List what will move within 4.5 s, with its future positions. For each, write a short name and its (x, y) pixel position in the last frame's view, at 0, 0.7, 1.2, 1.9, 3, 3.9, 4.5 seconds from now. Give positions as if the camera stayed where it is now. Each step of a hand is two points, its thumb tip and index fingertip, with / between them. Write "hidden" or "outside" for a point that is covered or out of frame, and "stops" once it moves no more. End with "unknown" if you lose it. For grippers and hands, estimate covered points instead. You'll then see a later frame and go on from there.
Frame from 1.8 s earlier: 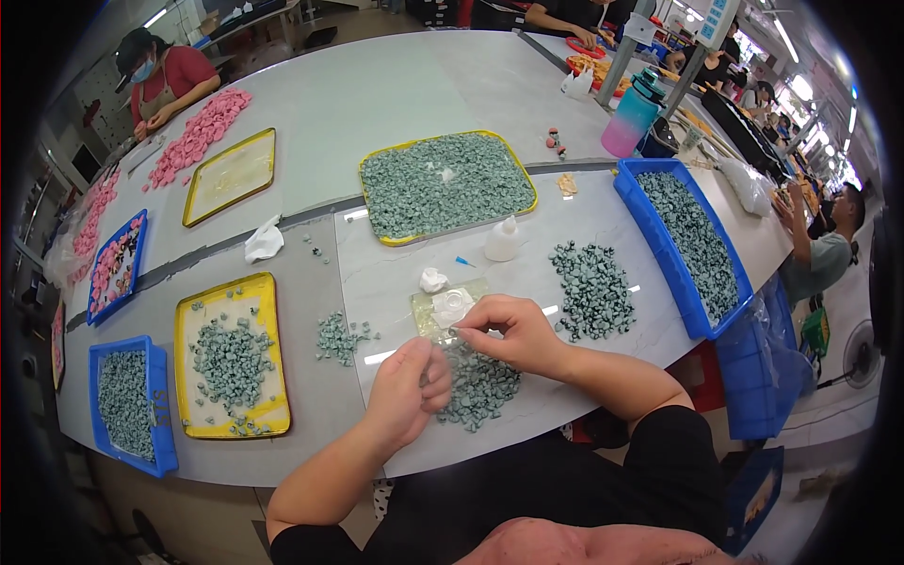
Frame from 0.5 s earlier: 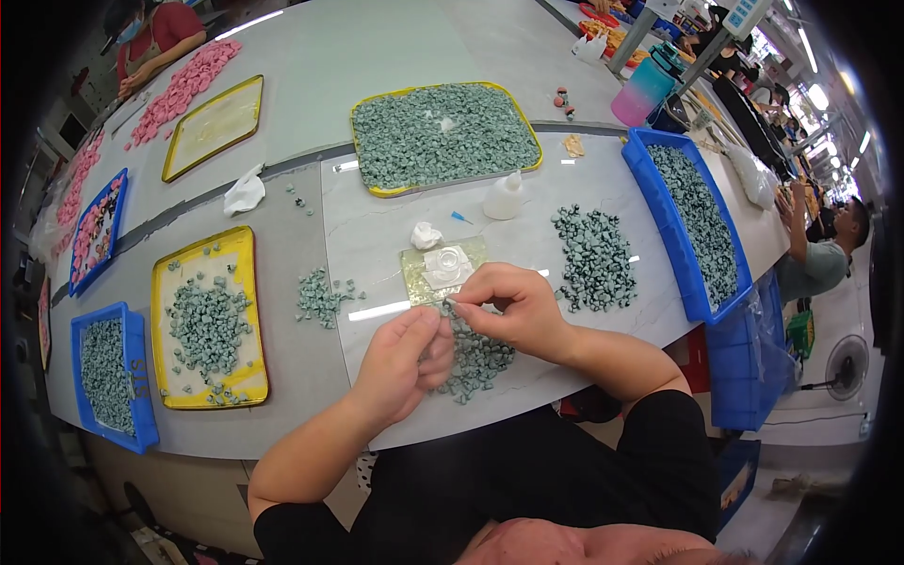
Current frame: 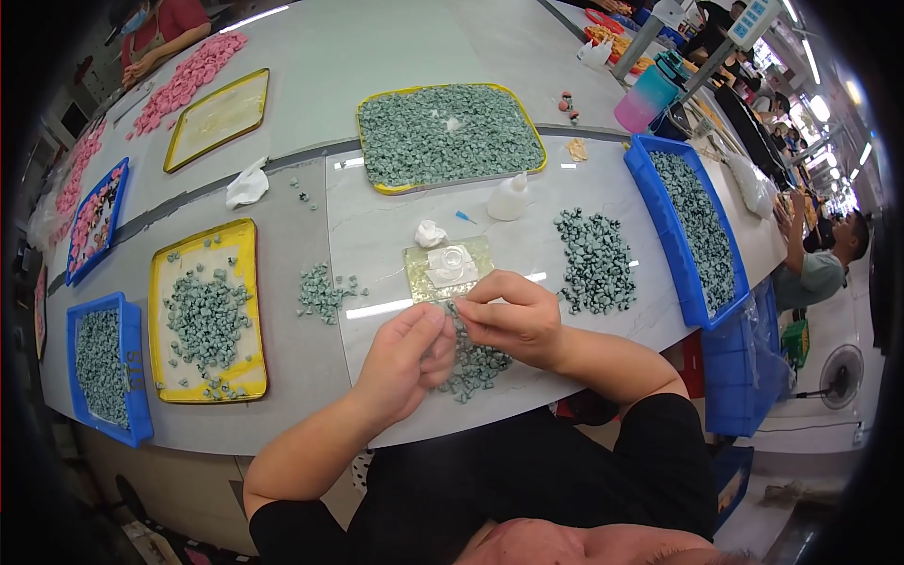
left hand: (435, 310)/(446, 330) (433, 317)/(440, 342) (440, 318)/(448, 332) (477, 306)/(479, 312) (452, 318)/(469, 328) (416, 294)/(432, 290) (415, 292)/(418, 287)
right hand: (464, 316)/(460, 305) (459, 324)/(458, 317) (458, 317)/(457, 309) (582, 283)/(581, 275) (483, 325)/(472, 304) (473, 277)/(453, 253) (458, 265)/(452, 264)

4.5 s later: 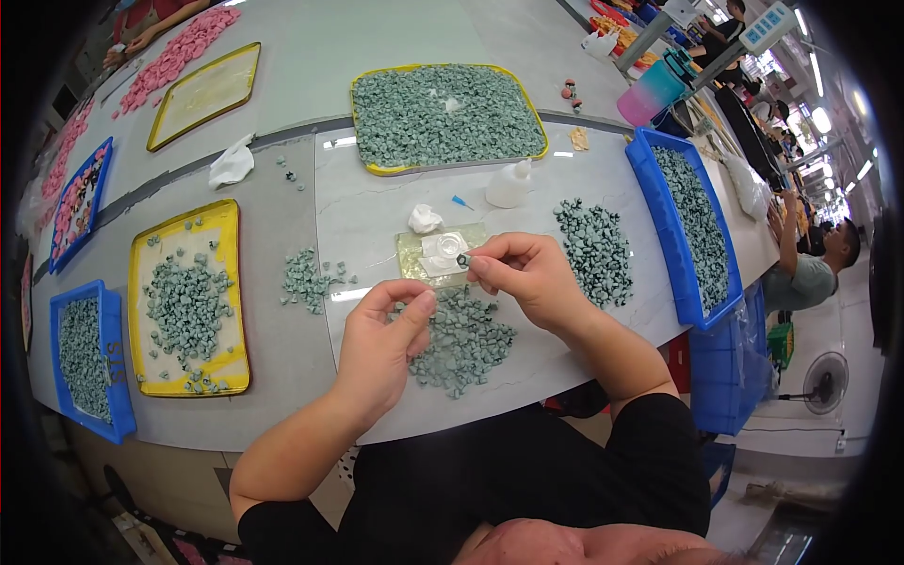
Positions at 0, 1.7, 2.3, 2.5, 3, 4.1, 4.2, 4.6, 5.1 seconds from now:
small grey-green plastic shell: (463, 260) (430, 302) hidden hidden hidden hidden hidden hidden hidden
left hand: (424, 295)/(427, 288) (416, 293)/(415, 326) (444, 297)/(449, 293) (433, 281)/(442, 280) (445, 283)/(463, 297) (429, 295)/(440, 290) (427, 294)/(438, 290) (425, 293)/(428, 285) (426, 292)/(425, 307)
right hand: (476, 264)/(468, 262) (446, 321)/(436, 304) (562, 206)/(556, 196) (553, 211)/(544, 198) (469, 291)/(460, 274) (471, 258)/(451, 238) (471, 261)/(450, 240) (478, 252)/(456, 232) (484, 246)/(476, 245)

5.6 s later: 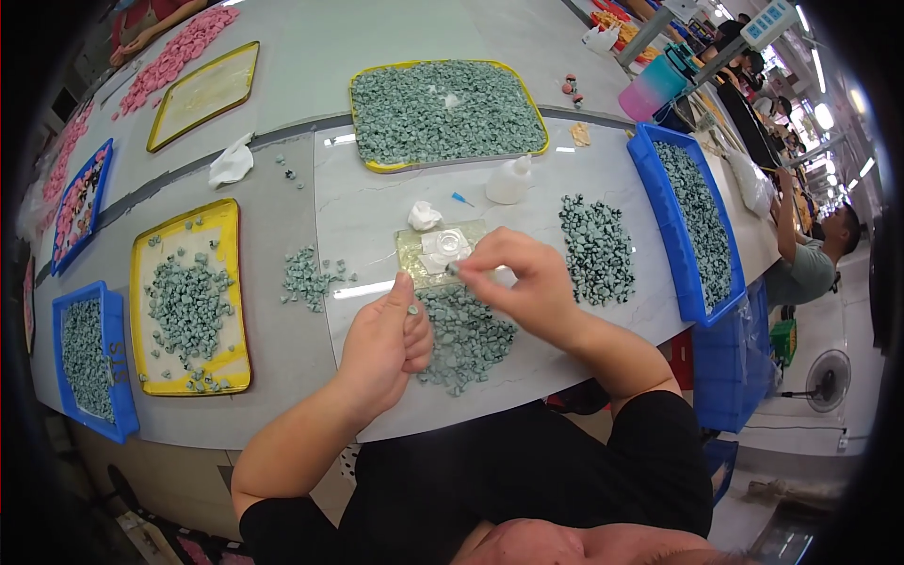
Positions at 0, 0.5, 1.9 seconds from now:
small grey-green plastic shell: (452, 268) (410, 317) (414, 323)
left hand: (400, 271)/(401, 327) (401, 284)/(390, 338) (400, 332)/(413, 351)
right hand: (466, 278)/(463, 263) (441, 332)/(421, 317) (427, 328)/(413, 313)

